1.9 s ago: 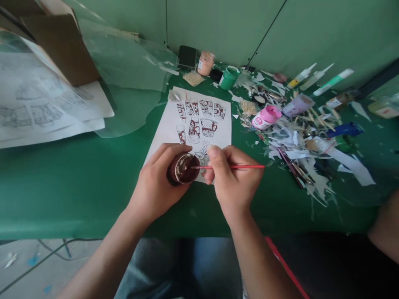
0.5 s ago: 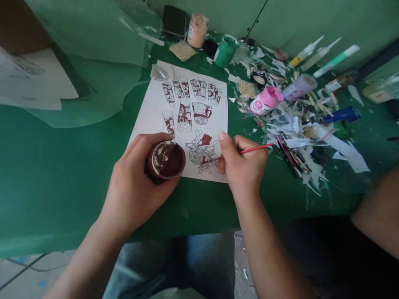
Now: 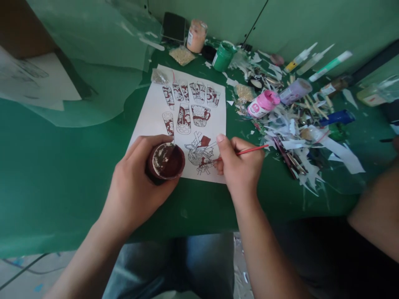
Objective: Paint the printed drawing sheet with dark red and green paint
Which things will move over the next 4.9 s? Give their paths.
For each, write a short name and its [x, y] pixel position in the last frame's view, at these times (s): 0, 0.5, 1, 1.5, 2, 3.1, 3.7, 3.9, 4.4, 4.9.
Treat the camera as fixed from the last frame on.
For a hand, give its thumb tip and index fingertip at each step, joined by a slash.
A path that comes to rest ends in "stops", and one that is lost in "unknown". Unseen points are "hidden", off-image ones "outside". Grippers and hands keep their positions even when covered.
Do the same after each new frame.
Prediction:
dark red paint jar: [166, 162] [167, 162] [155, 158] [158, 163] [162, 170] [165, 165] [165, 165] [165, 165] [169, 164] [172, 168]
thin red paintbrush: [237, 154] [235, 155] [241, 158] [248, 174] [243, 162] [235, 158] [237, 157] [238, 157] [264, 167] [261, 178]
left hand: [173, 168]/[171, 142] [172, 169]/[171, 142] [169, 170]/[162, 141] [169, 183]/[159, 149] [176, 185]/[170, 150] [177, 173]/[171, 146] [178, 173]/[172, 145] [178, 173]/[173, 145] [177, 173]/[176, 145] [176, 177]/[179, 149]
right hand: [218, 137]/[225, 162] [219, 138]/[225, 163] [225, 136]/[227, 163] [229, 153]/[227, 174] [222, 142]/[227, 168] [220, 140]/[227, 167] [222, 139]/[228, 166] [222, 140]/[229, 166] [256, 141]/[244, 169] [245, 144]/[227, 174]

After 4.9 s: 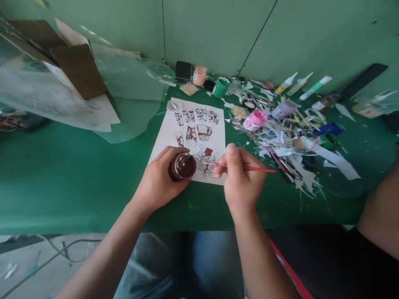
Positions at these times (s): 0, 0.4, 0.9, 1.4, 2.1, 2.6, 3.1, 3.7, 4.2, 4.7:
thin red paintbrush: [241, 167] [250, 169] [238, 168] [227, 167] [223, 166] [223, 168] [223, 167] [223, 168] stops
left hand: [186, 174]/[188, 153] [185, 174]/[183, 153] [184, 172]/[181, 152] stops
right hand: [227, 144]/[220, 167] [239, 148]/[232, 170] [223, 151]/[228, 175] [215, 150]/[218, 170] [208, 153]/[214, 173] [210, 153]/[216, 174] [211, 154]/[218, 175] stops

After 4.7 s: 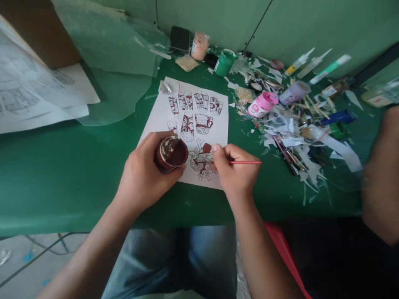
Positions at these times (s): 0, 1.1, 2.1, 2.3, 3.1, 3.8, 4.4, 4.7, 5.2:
dark red paint jar: [172, 154] [171, 152] [172, 153] [172, 153] [175, 155] [168, 157] [176, 41] [167, 58] [174, 69]
thin red paintbrush: [229, 162] [225, 161] [228, 161] [229, 162] [265, 173] [276, 158] [233, 158] [217, 123] [191, 117]
partly painted drawing sheet: [188, 132] [188, 132] [188, 132] [188, 132] [188, 132] [188, 132] [183, 139] [174, 141] [174, 141]
left hand: [180, 163]/[174, 138] [179, 164]/[174, 138] [179, 163]/[175, 139] [179, 163]/[174, 139] [179, 166]/[179, 140] [175, 168]/[172, 141] [194, 67]/[181, 33] [182, 76]/[171, 46] [184, 87]/[177, 63]
right hand: [214, 144]/[222, 169] [212, 144]/[220, 169] [215, 144]/[222, 170] [215, 144]/[222, 170] [258, 142]/[232, 165] [280, 129]/[245, 158] [241, 135]/[222, 156] [214, 95]/[206, 131] [174, 103]/[187, 133]

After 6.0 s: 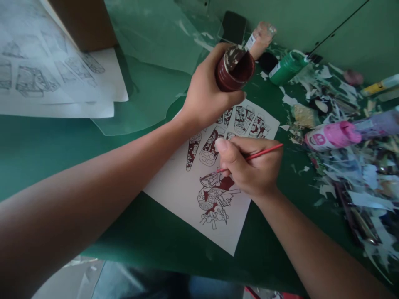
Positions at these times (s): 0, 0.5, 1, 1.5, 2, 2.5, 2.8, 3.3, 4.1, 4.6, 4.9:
dark red paint jar: [235, 69] [237, 89] [248, 108] [247, 103] [246, 92] stops
thin red paintbrush: [244, 159] [330, 144] [331, 127] [333, 131] [255, 165] [247, 167] [248, 166] [249, 165] [250, 166] [253, 168] [254, 168]
left hand: [237, 95]/[242, 63] [235, 104]/[252, 68] [238, 123]/[270, 94] [240, 120]/[266, 89] [237, 116]/[259, 82] [241, 116]/[261, 87] [241, 116]/[264, 87] [242, 115]/[263, 89] [242, 113]/[266, 89] stops
right hand: [216, 139]/[228, 173] [330, 105]/[287, 152] [330, 89]/[292, 126] [358, 85]/[303, 135] [227, 143]/[237, 177] [219, 147]/[233, 181] [218, 147]/[231, 179] [218, 147]/[232, 179] [222, 145]/[234, 179] stops

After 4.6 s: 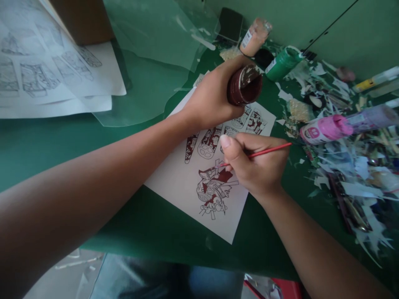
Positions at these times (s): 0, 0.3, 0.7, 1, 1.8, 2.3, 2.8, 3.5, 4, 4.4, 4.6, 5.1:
thin red paintbrush: [249, 156] [250, 156] [252, 157] [252, 157] [258, 156] [257, 157] [256, 159] [260, 158] [257, 159] [262, 157] [261, 154] [254, 156]
left hand: [239, 107]/[266, 79] [238, 107]/[264, 81] [238, 106]/[269, 75] [238, 106]/[269, 74] [239, 107]/[257, 82] [237, 107]/[256, 82] [236, 106]/[253, 78] stops
right hand: [220, 135]/[231, 168] [221, 136]/[232, 169] [222, 137]/[232, 169] [223, 136]/[233, 169] [225, 136]/[239, 171] [226, 138]/[231, 169] [223, 138]/[229, 170] [227, 137]/[232, 171] [226, 137]/[232, 172] [227, 136]/[236, 171] [228, 132]/[234, 166] [224, 136]/[233, 169]

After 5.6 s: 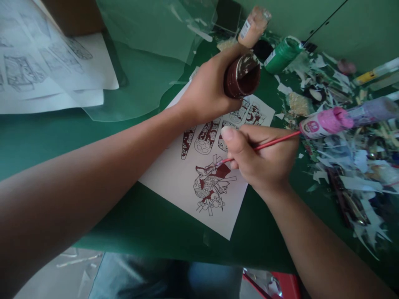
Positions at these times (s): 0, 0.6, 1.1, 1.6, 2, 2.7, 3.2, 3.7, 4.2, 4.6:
dark red paint jar: [242, 76] [244, 99] [241, 97] [243, 88] [243, 84] stops
thin red paintbrush: [256, 149] [369, 98] [339, 102] [331, 116] [257, 144] [252, 148] stops
left hand: [232, 100]/[252, 68] [235, 114]/[264, 85] [233, 112]/[260, 81] [234, 108]/[257, 73] [232, 107]/[259, 71] [233, 107]/[256, 74] stops
right hand: [225, 126]/[236, 162] [375, 50]/[321, 106] [376, 44]/[309, 103] [330, 71]/[286, 128] [224, 121]/[235, 160] [222, 124]/[231, 162] [223, 124]/[233, 163] [223, 123]/[233, 161] [220, 126]/[230, 162] [221, 126]/[229, 161]

